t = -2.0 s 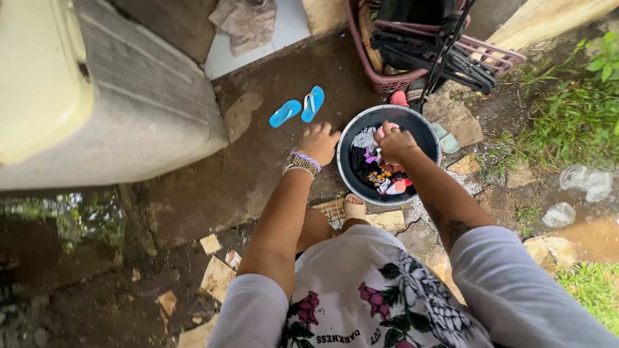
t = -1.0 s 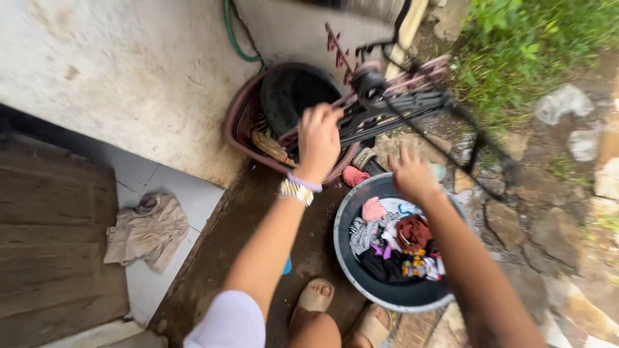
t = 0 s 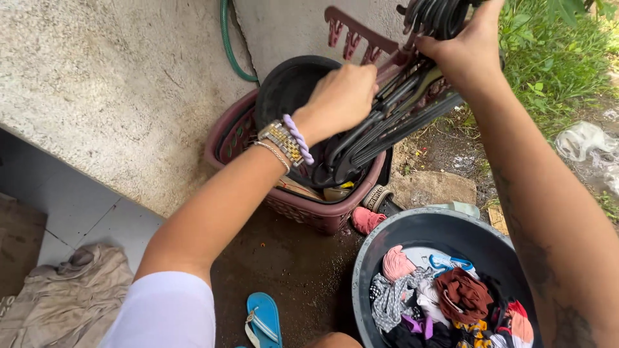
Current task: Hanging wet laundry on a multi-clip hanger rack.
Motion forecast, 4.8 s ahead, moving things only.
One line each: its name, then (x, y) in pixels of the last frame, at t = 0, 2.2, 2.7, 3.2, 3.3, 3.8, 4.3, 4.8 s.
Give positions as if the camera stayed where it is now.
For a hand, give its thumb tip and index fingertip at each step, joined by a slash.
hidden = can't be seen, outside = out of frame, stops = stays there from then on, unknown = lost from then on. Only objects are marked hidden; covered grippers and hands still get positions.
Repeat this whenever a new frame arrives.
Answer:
bunch of black plastic hangers: (406, 106) (433, 127) (440, 129) (450, 131) (446, 129) (439, 142) (430, 147) (434, 154)
pink multi-clip hanger: (397, 72) (361, 137) (396, 128) (390, 135) (392, 134) (404, 153) (402, 159) (383, 141)
left hand: (377, 83)/(365, 86) (387, 136)/(381, 145) (402, 126)/(400, 120) (404, 122)/(402, 123) (396, 119)/(395, 117) (386, 141)/(390, 137) (373, 155)/(375, 148) (388, 128)/(376, 129)
right hand: (421, 36)/outside (449, 45)/(456, 54) (448, 43)/(454, 43) (445, 45)/outside (442, 47)/outside (444, 73)/(475, 21) (450, 116)/(433, 121) (448, 124)/(456, 130)

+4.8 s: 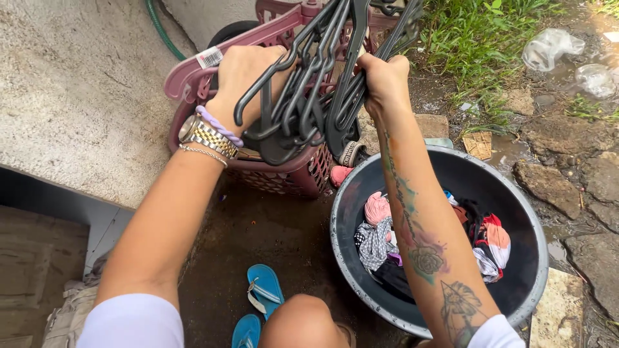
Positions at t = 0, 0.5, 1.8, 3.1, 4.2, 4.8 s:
bunch of black plastic hangers: (324, 77) (316, 86) (311, 78) (282, 67) (337, 68) (330, 72)
pink multi-clip hanger: (305, 87) (316, 79) (306, 83) (293, 91) (315, 132) (333, 181)
single black plastic hanger: hidden (359, 84) (386, 87) (353, 76) (384, 77) (381, 78)
left hand: (289, 68)/(280, 72) (299, 74)/(289, 80) (294, 74)/(293, 72) (303, 92)/(303, 71) (305, 104)/(306, 103) (319, 176)/(320, 183)
right hand: (358, 52)/(370, 57) (358, 49)/(353, 50) (385, 38)/(385, 45) (375, 26)/(367, 20) (388, 89)/(384, 85) (388, 78)/(386, 84)

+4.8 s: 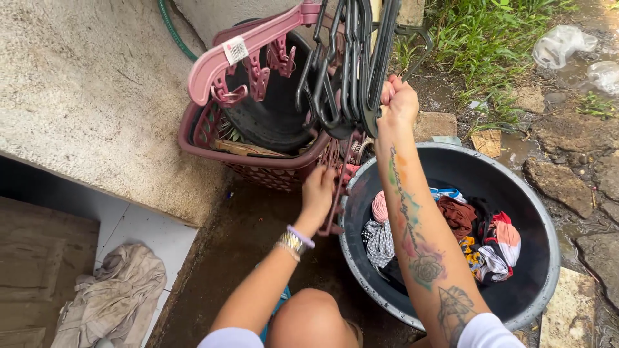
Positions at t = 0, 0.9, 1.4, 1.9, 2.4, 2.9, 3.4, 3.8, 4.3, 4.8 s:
bunch of black plastic hangers: (348, 63) (410, 2) stops
pink multi-clip hanger: (343, 174) (286, 197) (302, 190) (312, 198) (320, 189) (329, 129) (329, 131) (326, 135) (345, 120) (388, 195)
single black plastic hanger: (392, 72) (421, 85) (411, 91) (445, 73) (474, 49) (488, 33) (508, 15) (597, 40) outside hidden
left hand: (330, 169)/(330, 176) (250, 234)/(256, 241) (259, 218)/(263, 231) (283, 220)/(280, 224) (336, 179)/(338, 162) (340, 119)/(331, 63) (339, 113)/(318, 66) (331, 96)/(327, 79) (350, 94)/(337, 70) (356, 205)/(352, 205)
right hand: (398, 73)/(396, 79) (433, 83)/(433, 79) (425, 87)/(428, 83) (457, 74)/(460, 62) (474, 60)/(489, 48) (489, 52)/(520, 30) (518, 35)/(555, 11) outside outside (444, 83)/(440, 71)

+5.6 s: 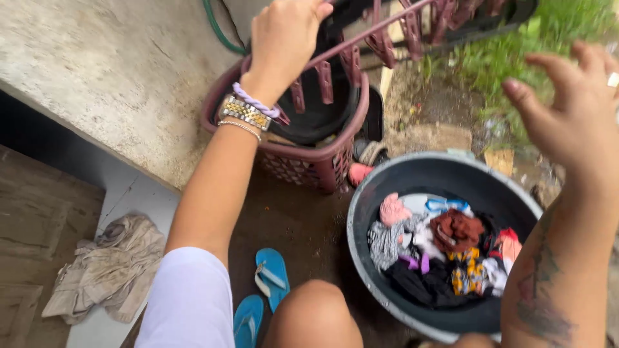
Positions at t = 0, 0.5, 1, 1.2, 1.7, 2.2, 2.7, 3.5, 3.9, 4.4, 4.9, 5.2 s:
pink multi-clip hanger: (377, 39) (270, 66) stops
pink underwear: (393, 209) (393, 209) (410, 204) (423, 199) (428, 154) (449, 160) (418, 238) (396, 173) (414, 159) (459, 143) (424, 118) (417, 117)
right hand: (508, 91)/(533, 65) (450, 145)/(444, 140) (437, 194)/(434, 193) (438, 183)/(432, 184) (430, 152)/(438, 142) (452, 146)/(445, 149) (389, 216)/(391, 220) (412, 167)/(411, 160) (422, 146)/(434, 142) (520, 96)/(535, 88) (480, 101)/(476, 101) (475, 61)/(465, 79)

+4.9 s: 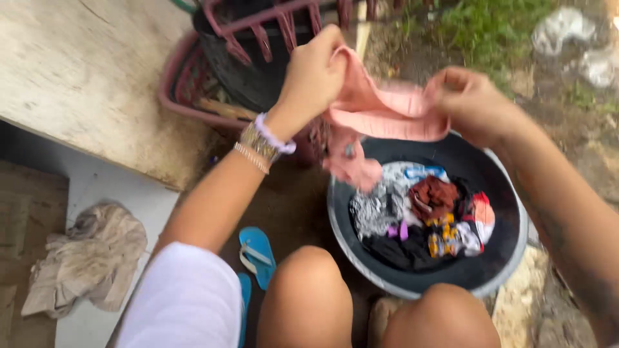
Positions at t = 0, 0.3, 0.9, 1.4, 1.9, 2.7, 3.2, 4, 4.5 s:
pink multi-clip hanger: (290, 17) (290, 17) outside outside outside outside (259, 37) (279, 4) (279, 4)
pink underwear: (377, 111) (361, 103) (406, 62) (391, 67) (410, 55) (392, 54) (371, 93) (342, 80) (342, 80)
black-and-white checkered underwear: (372, 213) (372, 213) (372, 213) (372, 213) (372, 213) (372, 213) (372, 213) (360, 216) (418, 157)
left hand: (342, 60)/(346, 55) (328, 77)/(323, 79) outside/(389, 2) outside (367, 10)/(374, 7) (361, 4)/(371, 0) (374, 49)/(374, 49) (368, 162)/(379, 145) (406, 150)/(406, 138)
right hand: (430, 90)/(427, 89) (422, 53)/(416, 69) (435, 34)/(423, 26) (413, 20)/(418, 13) (425, 22)/(421, 15) (403, 10)/(403, 3) unknown

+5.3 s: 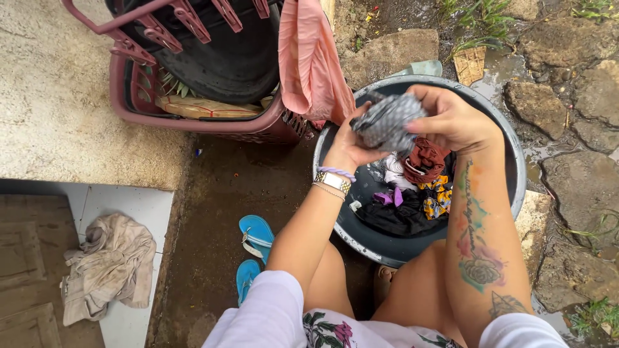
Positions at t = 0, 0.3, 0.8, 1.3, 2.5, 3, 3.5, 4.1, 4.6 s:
pink multi-clip hanger: (184, 19) (184, 19) (184, 19) (184, 19) (184, 19) (184, 19) (184, 19) (184, 19) outside
black-and-white checkered underwear: (389, 123) (410, 88) (377, 96) (364, 149) (419, 132) (416, 109) (400, 119) (316, 192) (276, 112)
left hand: (363, 101)/(380, 104) (374, 77)/(392, 78) (365, 81)/(354, 73) (392, 193)/(390, 189) (385, 131)/(388, 119) (407, 80)/(427, 52) (329, 64)/(353, 37) (276, 97)/(278, 74) outside
right hand: (413, 123)/(407, 100) (442, 55)/(431, 55) (399, 64)/(387, 73) (346, 144)/(346, 144) (440, 72)/(436, 63) (406, 108)/(405, 93) (465, 58)/(494, 38) (365, 87)/(376, 79) (333, 25)/(342, 10)

